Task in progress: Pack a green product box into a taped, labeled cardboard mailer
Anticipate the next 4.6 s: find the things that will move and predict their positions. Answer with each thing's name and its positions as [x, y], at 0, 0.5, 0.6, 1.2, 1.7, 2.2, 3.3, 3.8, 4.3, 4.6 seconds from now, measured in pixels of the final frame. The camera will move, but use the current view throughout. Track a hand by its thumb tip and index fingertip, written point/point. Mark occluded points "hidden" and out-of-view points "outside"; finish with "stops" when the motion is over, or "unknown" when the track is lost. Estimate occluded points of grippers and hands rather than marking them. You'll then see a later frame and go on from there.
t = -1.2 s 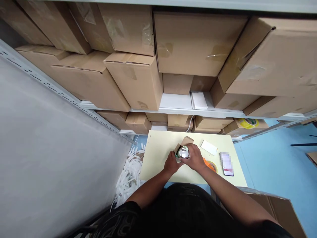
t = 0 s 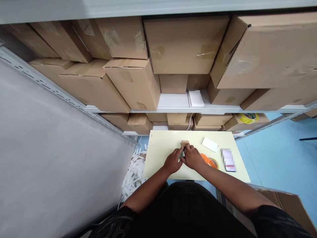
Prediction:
green product box with pink picture: [182, 155] [184, 153] [185, 153] [184, 152] [185, 153] [185, 153] [183, 154] [167, 141] [163, 134] [163, 134]
left hand: [181, 160]/[183, 148] [181, 160]/[183, 149] [181, 160]/[184, 149] [181, 141]/[182, 139] [181, 156]/[183, 152] [182, 157]/[184, 154] [184, 162]/[181, 152] [165, 147]/[164, 141] [159, 139]/[159, 133] [157, 142]/[156, 136]
right hand: [180, 157]/[183, 150] [189, 150]/[188, 146] [191, 151]/[190, 148] [188, 157]/[187, 152] [189, 158]/[188, 153] [190, 157]/[188, 153] [188, 163]/[184, 153] [168, 149]/[167, 142] [160, 142]/[162, 135] [163, 144]/[167, 138]

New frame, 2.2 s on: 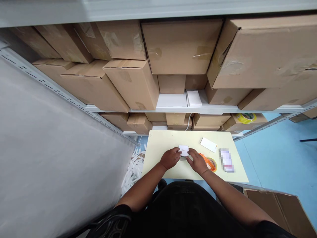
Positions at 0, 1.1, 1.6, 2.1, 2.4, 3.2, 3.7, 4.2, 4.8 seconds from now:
green product box with pink picture: [183, 153] [182, 154] [166, 140] [162, 134] [162, 134] [162, 134] [162, 134] [162, 134] hidden
left hand: [180, 156]/[182, 153] [182, 162]/[179, 151] [163, 146]/[163, 140] [157, 138]/[158, 132] [155, 142]/[155, 136] [161, 175]/[159, 171] outside outside unknown
right hand: [187, 156]/[186, 153] [186, 162]/[182, 152] [166, 149]/[166, 141] [159, 141]/[161, 135] [162, 144]/[165, 138] [178, 158]/[176, 157] [150, 202]/[150, 195] outside unknown

